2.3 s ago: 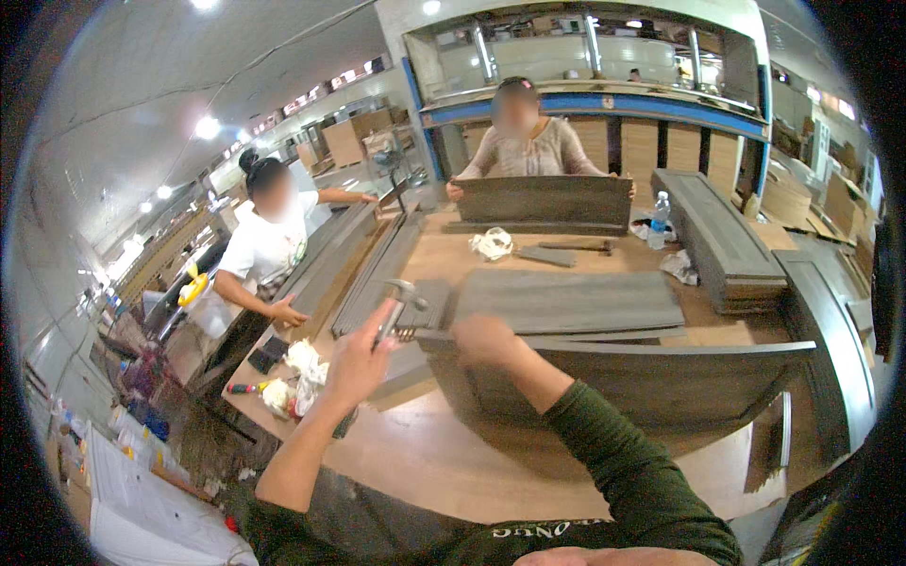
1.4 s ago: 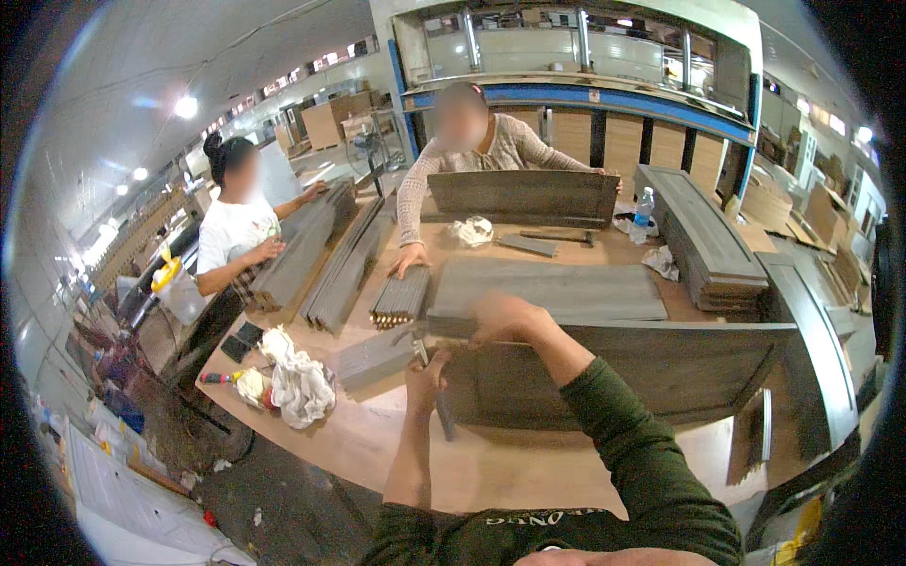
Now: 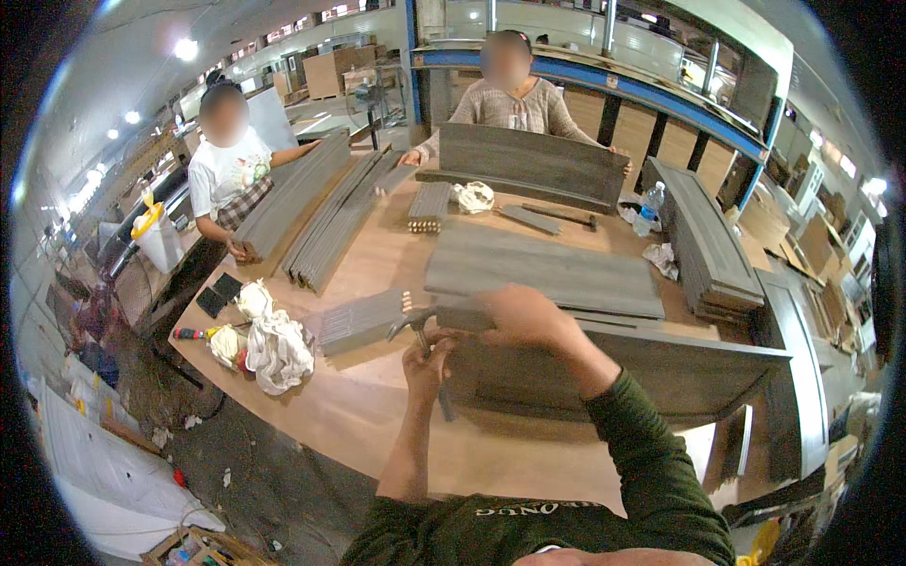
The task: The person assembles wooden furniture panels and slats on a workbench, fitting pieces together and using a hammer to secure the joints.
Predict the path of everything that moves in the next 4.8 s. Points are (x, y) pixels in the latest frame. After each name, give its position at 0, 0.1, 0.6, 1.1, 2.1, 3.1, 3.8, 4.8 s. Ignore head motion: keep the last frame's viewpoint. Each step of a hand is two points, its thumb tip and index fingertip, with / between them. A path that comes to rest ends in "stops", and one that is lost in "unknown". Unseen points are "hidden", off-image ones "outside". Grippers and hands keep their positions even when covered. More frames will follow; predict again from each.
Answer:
claw hammer: (429, 357) (424, 356) (425, 345) (356, 230) (376, 336) (322, 404) stops
gray framed wooden door panel: (623, 372) (621, 375) (629, 369) (627, 372) (636, 374) (608, 164) (706, 319) (717, 407)
left hand: (448, 340)/(445, 334) (443, 341)/(440, 334) (445, 329)/(440, 321) (387, 236)/(382, 223) (397, 333)/(389, 311) (537, 391)/(517, 345) (599, 349)/(621, 255) (631, 366)/(649, 339)
right hand: (488, 336)/(477, 307) (482, 338)/(470, 305) (486, 325)/(480, 299) (484, 332)/(487, 318) (498, 336)/(504, 317) (751, 364)/(794, 313) (598, 420)/(595, 402) (764, 380)/(774, 358)

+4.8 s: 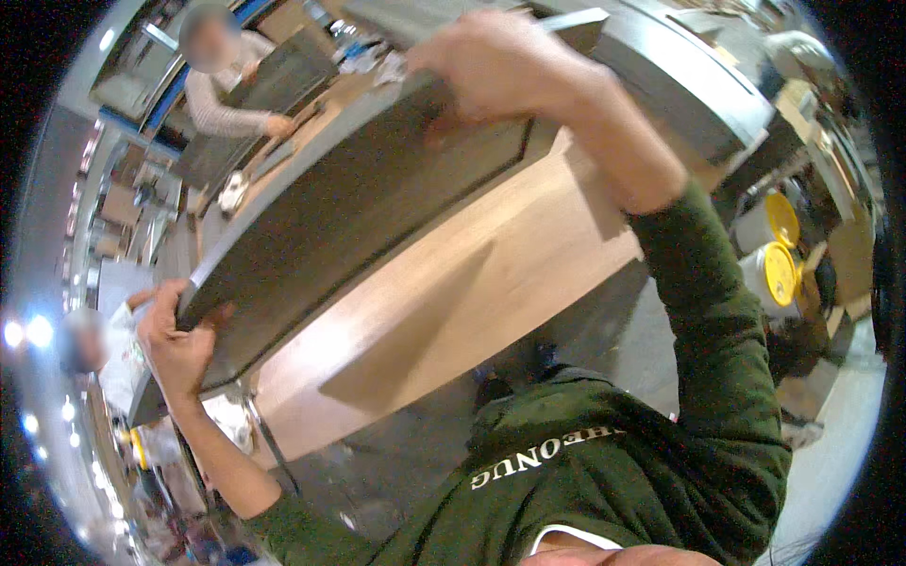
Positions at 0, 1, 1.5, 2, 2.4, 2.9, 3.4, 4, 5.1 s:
gray framed wooden door panel: (361, 219) (410, 167) (412, 292) (415, 370) (431, 364) (438, 344) (448, 346) (312, 134) (692, 39)
left hand: (217, 304)/(190, 290) (304, 319)/(277, 289) (323, 358)/(325, 337) (440, 428)/(437, 410) (416, 452)/(398, 430) (383, 449)/(378, 424) (331, 402)/(291, 378) (200, 331)/(221, 320) (676, 70)/(646, 72)
right hand: (440, 109)/(429, 74) (405, 148)/(402, 114) (533, 229)/(522, 220) (543, 375)/(520, 328) (408, 372)/(396, 324) (492, 429)/(501, 425) (502, 380)/(485, 371) (396, 410)/(402, 360) (756, 51)/(765, 45)

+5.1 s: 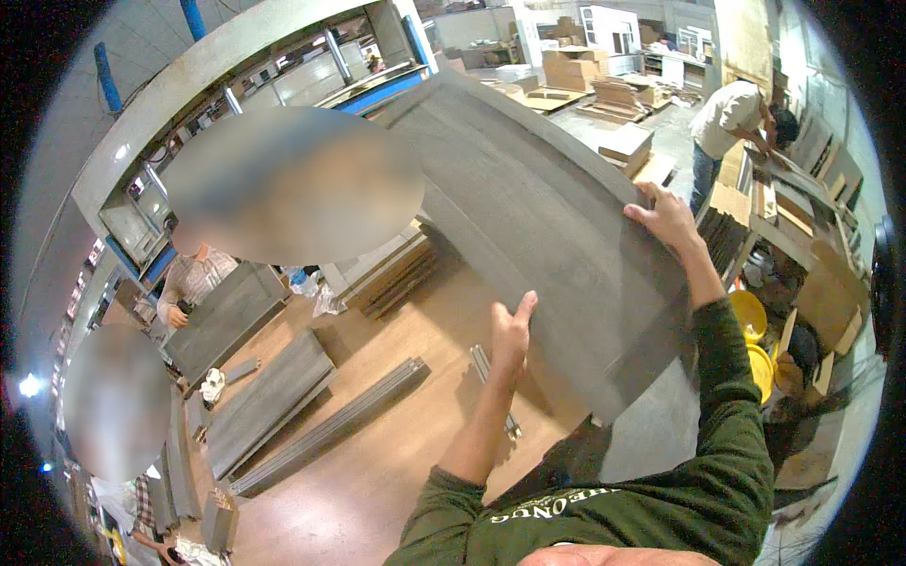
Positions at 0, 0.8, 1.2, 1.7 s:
gray framed wooden door panel: (552, 241) (527, 250) stops
left hand: (529, 297)/(510, 301) (503, 456)/(479, 439) (421, 529)/(424, 530) outside
right hand: (629, 208)/(644, 185) (521, 435)/(517, 410) (494, 448)/(491, 435) (433, 565)/outside

